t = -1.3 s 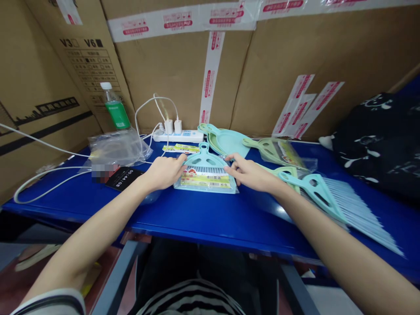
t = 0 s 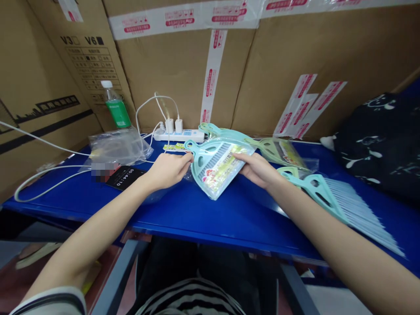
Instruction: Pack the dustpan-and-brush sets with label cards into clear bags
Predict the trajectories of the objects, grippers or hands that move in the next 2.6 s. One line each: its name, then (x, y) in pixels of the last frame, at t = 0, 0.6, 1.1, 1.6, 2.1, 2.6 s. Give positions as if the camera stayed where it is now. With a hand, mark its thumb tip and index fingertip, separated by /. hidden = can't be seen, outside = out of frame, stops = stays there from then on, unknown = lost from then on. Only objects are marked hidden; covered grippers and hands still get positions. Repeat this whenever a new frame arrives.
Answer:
bagged blue dustpan-and-brush set: (217, 164) (223, 169) (226, 164) (224, 158) (221, 155) (218, 153)
left hand: (187, 164)/(188, 164) (186, 166)/(191, 149) (191, 167)/(185, 159) (190, 165)/(183, 157) (188, 163)/(181, 157) (185, 164)/(178, 158)
right hand: (228, 154)/(223, 148) (231, 150)/(225, 152) (232, 152)/(220, 149) (233, 148)/(222, 150) (235, 148)/(225, 149) (231, 150)/(230, 157)

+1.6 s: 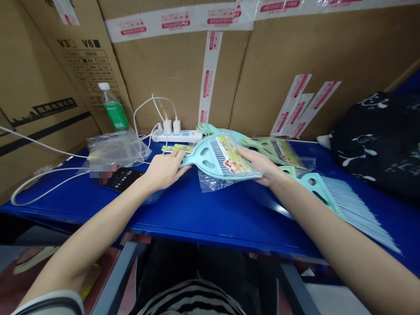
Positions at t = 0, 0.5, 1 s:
right hand: (231, 148)/(220, 150) (233, 149)/(222, 149) (228, 150)/(227, 157)

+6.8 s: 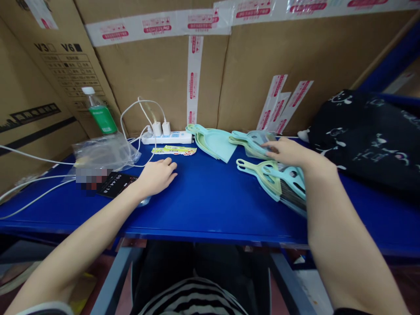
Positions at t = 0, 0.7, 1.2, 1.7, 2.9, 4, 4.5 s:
light blue dustpan: (217, 144) (217, 144) (220, 140) (219, 141) (194, 174) (198, 189) (200, 180)
light blue hand brush: (295, 181) (295, 181) (296, 180) (294, 175) (252, 166) (203, 173) (203, 188)
left hand: (174, 173)/(171, 173) (197, 169)/(203, 167) (216, 154)/(216, 159) (215, 157)/(214, 159) (202, 199)/(204, 201) (175, 154)/(176, 168) (184, 170)/(180, 176)
right hand: (265, 152)/(260, 149) (273, 181)/(267, 170) (258, 169)/(255, 165) (238, 174)/(233, 173) (220, 168)/(207, 165) (176, 174)/(168, 166) (196, 166)/(196, 162)

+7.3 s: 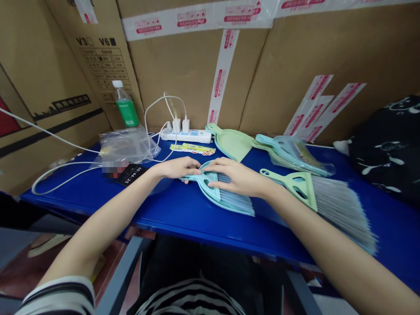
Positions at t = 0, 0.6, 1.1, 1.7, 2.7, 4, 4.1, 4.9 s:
light blue dustpan: (222, 187) (222, 188) (214, 187) (211, 187) (210, 188) (209, 188) (209, 188) (218, 194)
light blue hand brush: (222, 192) (221, 193) (212, 187) (208, 186) (208, 187) (205, 187) (205, 187) (214, 192)
colourful label card: (194, 149) (194, 149) (194, 149) (194, 149) (197, 149) (221, 190) (221, 190) (231, 197)
left hand: (204, 175)/(201, 177) (202, 177)/(200, 177) (194, 174)/(192, 177) (187, 174)/(187, 176) (187, 174)/(188, 176) (189, 174)/(190, 176) (189, 174)/(190, 176) (201, 176)/(194, 180)
right hand: (207, 186)/(198, 175) (207, 186)/(199, 179) (232, 167)/(227, 166) (218, 152)/(210, 155) (218, 153)/(214, 158) (219, 207)/(210, 177) (219, 208)/(210, 177) (226, 168)/(222, 173)

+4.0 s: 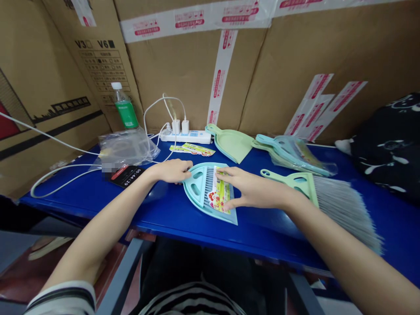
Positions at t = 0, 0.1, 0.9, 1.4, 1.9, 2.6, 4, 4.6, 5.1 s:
light blue dustpan: (209, 189) (209, 189) (218, 196) (220, 197) (220, 199) (220, 199) (235, 188) (243, 175) (250, 182)
light blue hand brush: (205, 188) (205, 188) (214, 193) (216, 195) (217, 196) (217, 196) (232, 185) (241, 172) (246, 179)
colourful label card: (220, 192) (220, 192) (231, 198) (233, 200) (235, 203) (236, 204) (252, 194) (261, 184) (268, 190)
clear plastic bag: (127, 148) (127, 148) (127, 148) (127, 148) (127, 148) (124, 149) (140, 170) (188, 170) (192, 185)
left hand: (189, 175)/(189, 177) (189, 176)/(189, 177) (200, 177)/(194, 181) (203, 178)/(196, 183) (182, 154)/(179, 159) (161, 159)/(160, 158) (181, 163)/(176, 167) (217, 200)/(213, 209) (193, 192)/(211, 202)
right hand: (219, 209)/(210, 178) (219, 210)/(209, 178) (226, 169)/(222, 174) (233, 170)/(229, 172) (227, 168)/(227, 174) (224, 167)/(222, 174) (238, 157)/(240, 164) (252, 148)/(252, 154) (252, 153)/(252, 161)

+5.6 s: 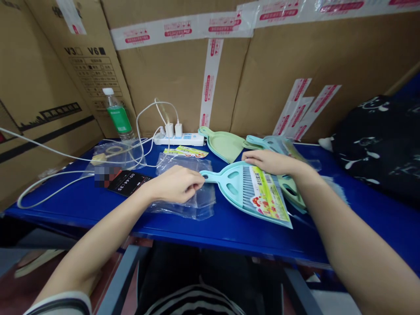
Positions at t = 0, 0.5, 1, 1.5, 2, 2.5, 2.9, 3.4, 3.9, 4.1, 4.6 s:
light blue dustpan: (249, 190) (244, 197) (237, 197) (236, 193) (229, 194) (222, 194) (218, 187) (217, 184) (214, 183) (212, 183) (207, 182)
light blue hand brush: (245, 187) (238, 194) (232, 195) (232, 190) (225, 191) (219, 191) (215, 185) (213, 182) (210, 183) (208, 182) (205, 181)
colourful label card: (268, 194) (262, 202) (252, 202) (251, 197) (244, 198) (236, 199) (230, 192) (228, 187) stops
clear plastic bag: (186, 190) (189, 183) (188, 182) (183, 189) (185, 193) (185, 193) (186, 191) (184, 190) (187, 190) (188, 190) (193, 191)
left hand: (190, 190)/(192, 196) (198, 195)/(207, 205) (199, 195)/(219, 198) (166, 161)/(167, 160) (177, 172)/(184, 174) (179, 172)/(184, 170) (175, 170)/(181, 165) (173, 169)/(178, 164) (170, 169)/(176, 166) (168, 168)/(174, 166) (167, 165)/(171, 168)
right hand: (242, 160)/(246, 167) (236, 164)/(240, 171) (233, 164)/(234, 169) (235, 162)/(235, 167) (231, 163)/(233, 165) (226, 164)/(227, 166) (227, 162)/(225, 165) (231, 171)/(219, 160) (228, 174)/(223, 162) (230, 175)/(224, 163) (238, 171)/(232, 164)

